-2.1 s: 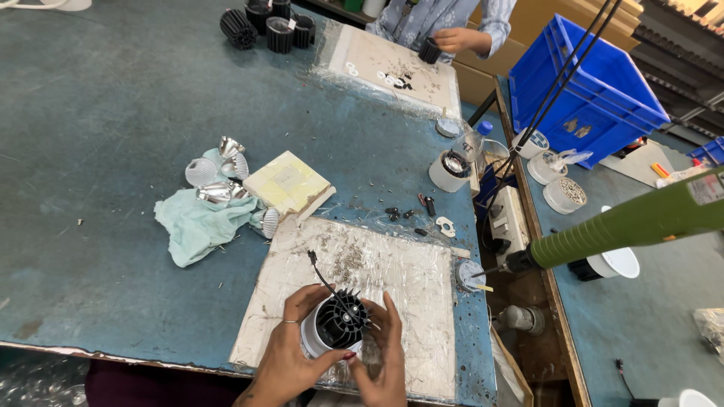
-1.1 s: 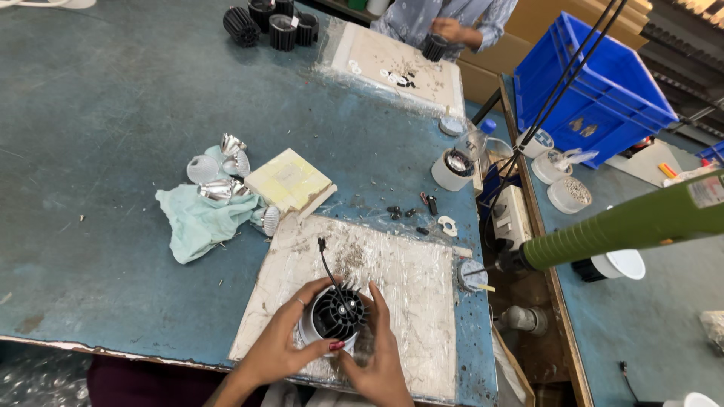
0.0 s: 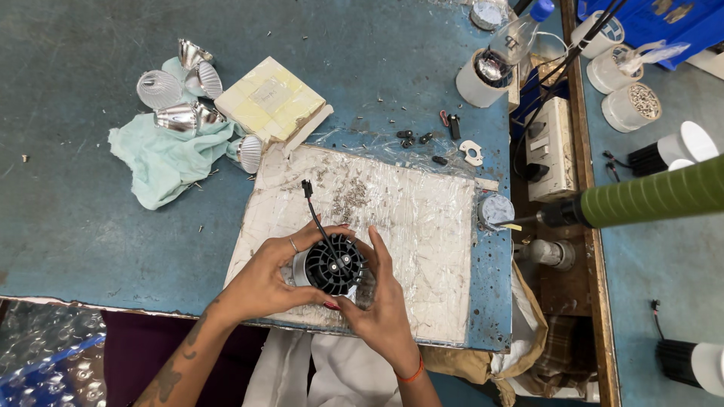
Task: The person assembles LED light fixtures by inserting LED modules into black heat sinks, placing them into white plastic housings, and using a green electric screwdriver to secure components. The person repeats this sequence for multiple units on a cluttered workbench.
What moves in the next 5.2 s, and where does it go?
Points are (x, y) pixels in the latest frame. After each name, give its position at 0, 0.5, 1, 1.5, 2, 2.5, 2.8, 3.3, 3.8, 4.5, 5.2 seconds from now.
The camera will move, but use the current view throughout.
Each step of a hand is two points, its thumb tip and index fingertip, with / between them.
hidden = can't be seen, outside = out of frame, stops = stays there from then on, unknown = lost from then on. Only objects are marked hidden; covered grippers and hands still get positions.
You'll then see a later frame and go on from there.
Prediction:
green electric screwdriver: (656, 196) (656, 196) (656, 196) (656, 196) (656, 196) (656, 196) outside outside outside (700, 308) (608, 360)
left hand: (333, 308)/(347, 233) (334, 308)/(353, 230) (333, 301)/(338, 231) (327, 314)/(331, 232) (274, 216)/(274, 202) (307, 200)/(301, 196) (306, 197)/(307, 190) (292, 214)/(287, 208) (275, 275)/(287, 257) (315, 311)/(317, 305) (355, 325)/(334, 309)
right hand: (331, 300)/(373, 226) (333, 302)/(373, 227) (335, 298)/(373, 225) (327, 309)/(373, 233) (529, 277)/(613, 272) (632, 269)/outside (664, 233)/(710, 189) outside/(639, 220) outside/(645, 259) outside/(653, 303) outside/(516, 335)

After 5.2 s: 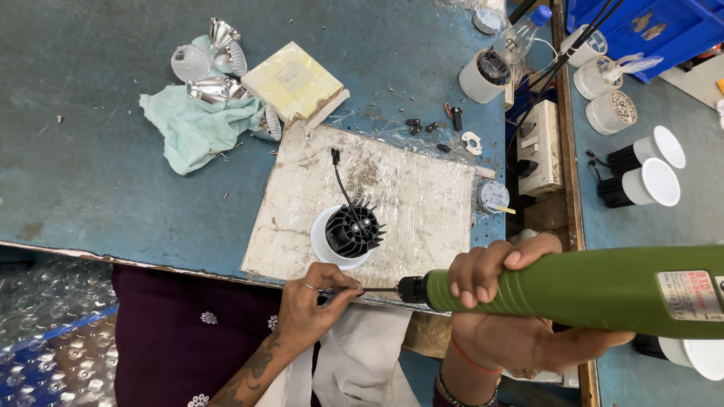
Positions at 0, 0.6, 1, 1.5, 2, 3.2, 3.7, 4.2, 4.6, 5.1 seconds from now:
green electric screwdriver: (588, 288) (590, 290) (579, 283) (601, 292) (588, 260) (557, 237) (552, 220) (537, 227) (548, 231) (541, 220)
left hand: (358, 290)/(339, 274) (357, 289)/(339, 273) (358, 290)/(343, 274) (364, 276)/(344, 266) (360, 253)/(342, 226) (362, 259)/(363, 217) stops
right hand: (635, 344)/(511, 279) (643, 343)/(513, 280) (628, 338)/(502, 273) (682, 364)/(547, 282) (643, 319)/(512, 241) (570, 286)/(463, 207) (588, 287)/(485, 203) (564, 294)/(445, 206) (593, 312)/(451, 229) (563, 289)/(454, 211)

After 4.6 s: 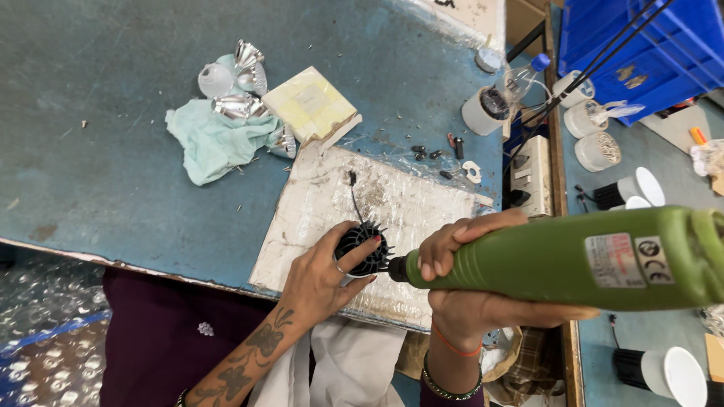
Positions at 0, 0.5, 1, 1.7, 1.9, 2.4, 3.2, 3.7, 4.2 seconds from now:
light fixture with black heat sink and white housing: (360, 250) (359, 251) (361, 249) (361, 251) (359, 253) (356, 257) (354, 264) (355, 256) (355, 253)
green electric screwdriver: (549, 258) (542, 245) (562, 269) (563, 245) (599, 274) (580, 282) (569, 279) (565, 275) (554, 273)
left hand: (372, 277)/(375, 237) (371, 276)/(374, 237) (371, 277)/(377, 236) (372, 278)/(376, 236) (370, 283)/(374, 238) (341, 286)/(339, 208) (357, 299)/(353, 206) (349, 292)/(368, 247) (360, 292)/(370, 251)
right hand: (596, 331)/(467, 251) (576, 307)/(470, 235) (590, 332)/(480, 246) (610, 306)/(487, 239) (666, 340)/(534, 272) (619, 327)/(530, 275) (601, 325)/(521, 273) (596, 314)/(518, 269) (588, 309)/(515, 266)

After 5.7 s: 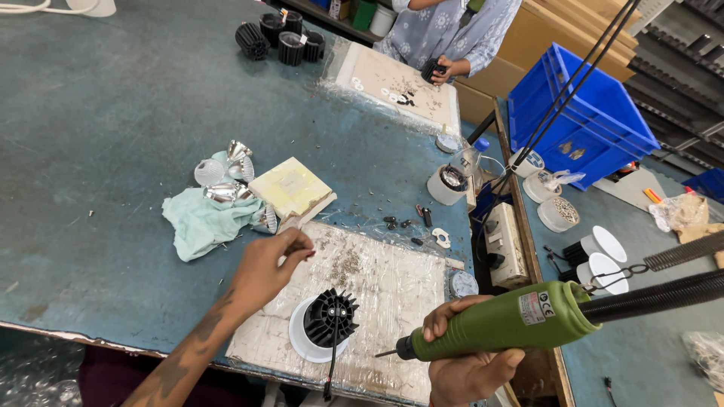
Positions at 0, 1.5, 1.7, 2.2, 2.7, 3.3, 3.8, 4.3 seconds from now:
light fixture with black heat sink and white housing: (325, 322) (325, 322) (325, 322) (325, 322) (325, 322) (325, 322) (316, 313) (314, 309)
green electric screwdriver: (492, 324) (490, 326) (505, 325) (545, 368) (520, 357) (526, 370) (494, 365) (473, 361)
left hand: (306, 254)/(306, 247) (261, 304)/(265, 289) (267, 315)/(262, 302) (326, 370)/(319, 355) (332, 374)/(318, 347) (333, 364)/(312, 338) (330, 348)/(304, 314) (338, 349)/(309, 296)
right hand: (526, 358)/(463, 308) (527, 358)/(463, 310) (535, 363)/(467, 313) outside/(492, 359) outside/(463, 351) outside/(477, 354) (492, 382)/(475, 347) (470, 358)/(458, 340)

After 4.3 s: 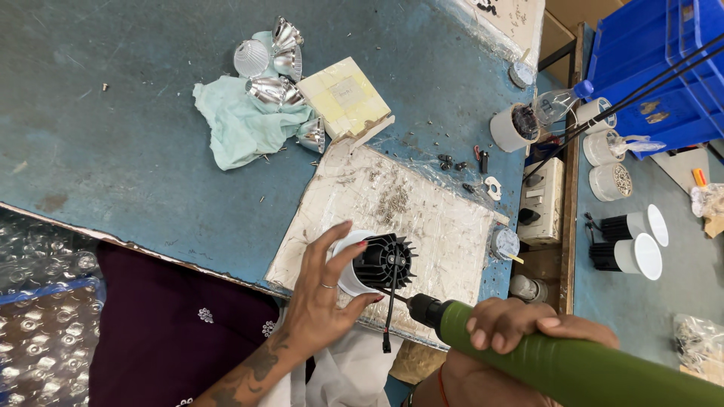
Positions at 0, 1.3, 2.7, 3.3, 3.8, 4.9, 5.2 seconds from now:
light fixture with black heat sink and white housing: (377, 262) (385, 267) (385, 278) (376, 264) (383, 261) (378, 259) (378, 257)
green electric screwdriver: (571, 367) (547, 359) (565, 299) (601, 324) (603, 315) (575, 270) (576, 259)
left hand: (380, 299)/(364, 242) (384, 301)/(403, 255) (382, 307)/(398, 258) (380, 302)/(376, 226) (381, 296)/(374, 214) (378, 286)/(378, 225) (380, 286)/(379, 226)
right hand: (577, 368)/(545, 335) (554, 362)/(535, 313) (513, 289)/(466, 282) (634, 364)/(577, 337) (665, 384)/(562, 296) (650, 344)/(527, 249) (649, 320)/(529, 242)

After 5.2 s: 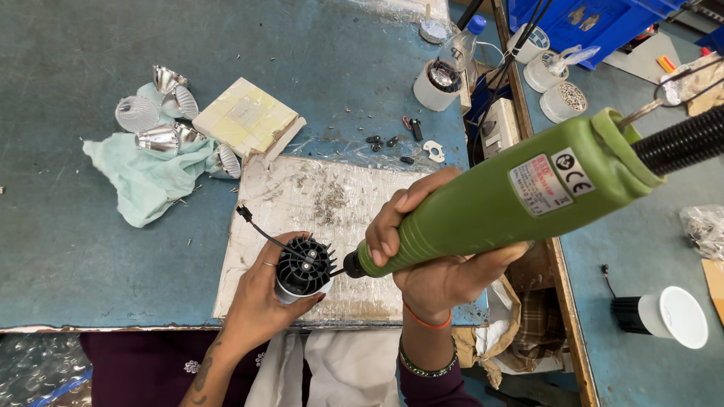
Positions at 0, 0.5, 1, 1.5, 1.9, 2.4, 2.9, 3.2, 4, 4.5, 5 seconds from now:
light fixture with black heat sink and white housing: (302, 269) (307, 267) (338, 280) (384, 263) (347, 288) (701, 280) (645, 219) stops
green electric screwdriver: (492, 206) (476, 231) (591, 214) (651, 121) stops
black heat sink with silver reflector: hidden hidden hidden hidden hidden hidden (353, 60) (353, 60) (353, 60) (353, 78) (357, 68)
left hand: (322, 295)/(302, 236) (325, 293)/(305, 234) (372, 213)/(445, 208) (455, 201)/(527, 214) (348, 258)/(340, 260) (270, 267)/(267, 266) unknown
right hand: (532, 260)/(410, 211) (500, 292)/(386, 233) (672, 300)/(499, 235) (437, 291)/(429, 223) (385, 331)/(401, 275) (575, 266)/(620, 249) (597, 195)/(640, 198) (613, 185)/(667, 186) (436, 222)/(445, 219) (400, 235)/(403, 231) (393, 233)/(395, 226)

